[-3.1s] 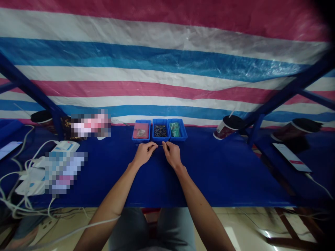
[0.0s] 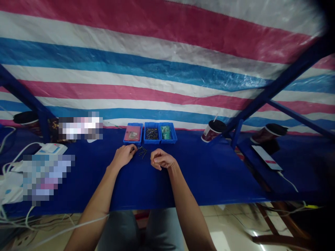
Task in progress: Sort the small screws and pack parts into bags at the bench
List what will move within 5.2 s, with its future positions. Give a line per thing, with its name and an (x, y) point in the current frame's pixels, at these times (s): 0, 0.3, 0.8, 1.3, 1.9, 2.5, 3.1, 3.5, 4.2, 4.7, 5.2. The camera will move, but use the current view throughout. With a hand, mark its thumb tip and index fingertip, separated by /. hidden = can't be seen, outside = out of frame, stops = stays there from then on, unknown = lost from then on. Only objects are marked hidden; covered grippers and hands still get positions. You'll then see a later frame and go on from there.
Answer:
small black screw: hidden hidden hidden hidden hidden (140, 146) (143, 146) (145, 144) (147, 148) stops
left hand: (136, 149)/(136, 150) (137, 149)/(137, 149) (136, 149)/(137, 148) (139, 150)/(138, 149) (137, 149)/(137, 150) (136, 143)/(136, 143) (138, 144)/(138, 144) (141, 146)/(141, 147) (146, 150)/(147, 148) stops
right hand: (154, 161)/(152, 163) (154, 157)/(152, 158) (155, 154)/(153, 155) (158, 150)/(156, 153) (156, 145)/(156, 148) (142, 146)/(142, 145) (144, 148)/(143, 148) (148, 145)/(147, 144) (149, 148)/(148, 149) stops

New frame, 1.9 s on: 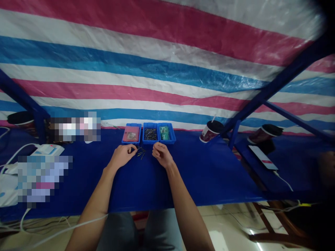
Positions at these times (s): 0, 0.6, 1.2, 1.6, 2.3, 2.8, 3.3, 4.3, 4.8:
small black screw: hidden (139, 147) (142, 147) (145, 145) (146, 149) stops
left hand: (137, 150)/(136, 151) (135, 144)/(135, 143) (137, 145)/(137, 145) (140, 147)/(140, 147) (145, 151)/(146, 149) stops
right hand: (156, 146)/(155, 149) (141, 147)/(141, 146) (144, 148)/(143, 148) (147, 145)/(147, 145) (148, 149)/(147, 150) stops

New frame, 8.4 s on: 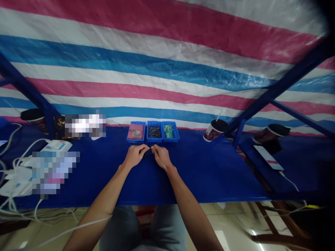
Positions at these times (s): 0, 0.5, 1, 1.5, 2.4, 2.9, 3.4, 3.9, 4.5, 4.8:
right hand: (152, 148)/(153, 154) (153, 148)/(151, 150) (153, 147)/(151, 148) (154, 148)/(152, 147) (155, 147)/(153, 147) (155, 147)/(154, 148) (155, 147)/(155, 148) (155, 147)/(155, 148) (152, 148)/(151, 146) (152, 148)/(151, 148)

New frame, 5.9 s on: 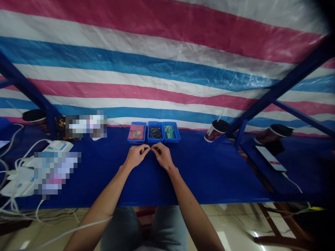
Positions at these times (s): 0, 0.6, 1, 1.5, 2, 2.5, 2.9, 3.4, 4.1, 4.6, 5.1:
left hand: (149, 149)/(150, 148) (150, 149)/(149, 148) (150, 149)/(149, 149) (150, 149)/(149, 149) (149, 149)/(149, 149) (149, 149)/(149, 149) (149, 149)/(149, 149) (150, 149)/(149, 149) (151, 150)/(150, 149) (146, 146)/(146, 146) (144, 144)/(144, 144)
right hand: (153, 149)/(151, 149) (153, 148)/(151, 149) (154, 148)/(151, 149) (154, 148)/(152, 150) (153, 149)/(152, 147) (154, 149)/(152, 149) (154, 148)/(152, 149) (154, 148)/(153, 150) (156, 145)/(158, 155) (163, 139)/(161, 139) (156, 148)/(155, 148)

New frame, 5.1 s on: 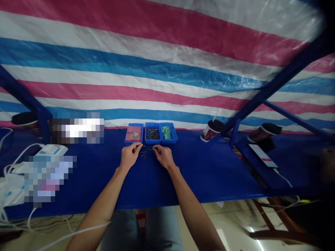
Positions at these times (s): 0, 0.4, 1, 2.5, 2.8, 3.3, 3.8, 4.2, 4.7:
left hand: (142, 146)/(141, 145) (145, 149)/(146, 147) (147, 150)/(148, 147) (147, 152)/(149, 151) stops

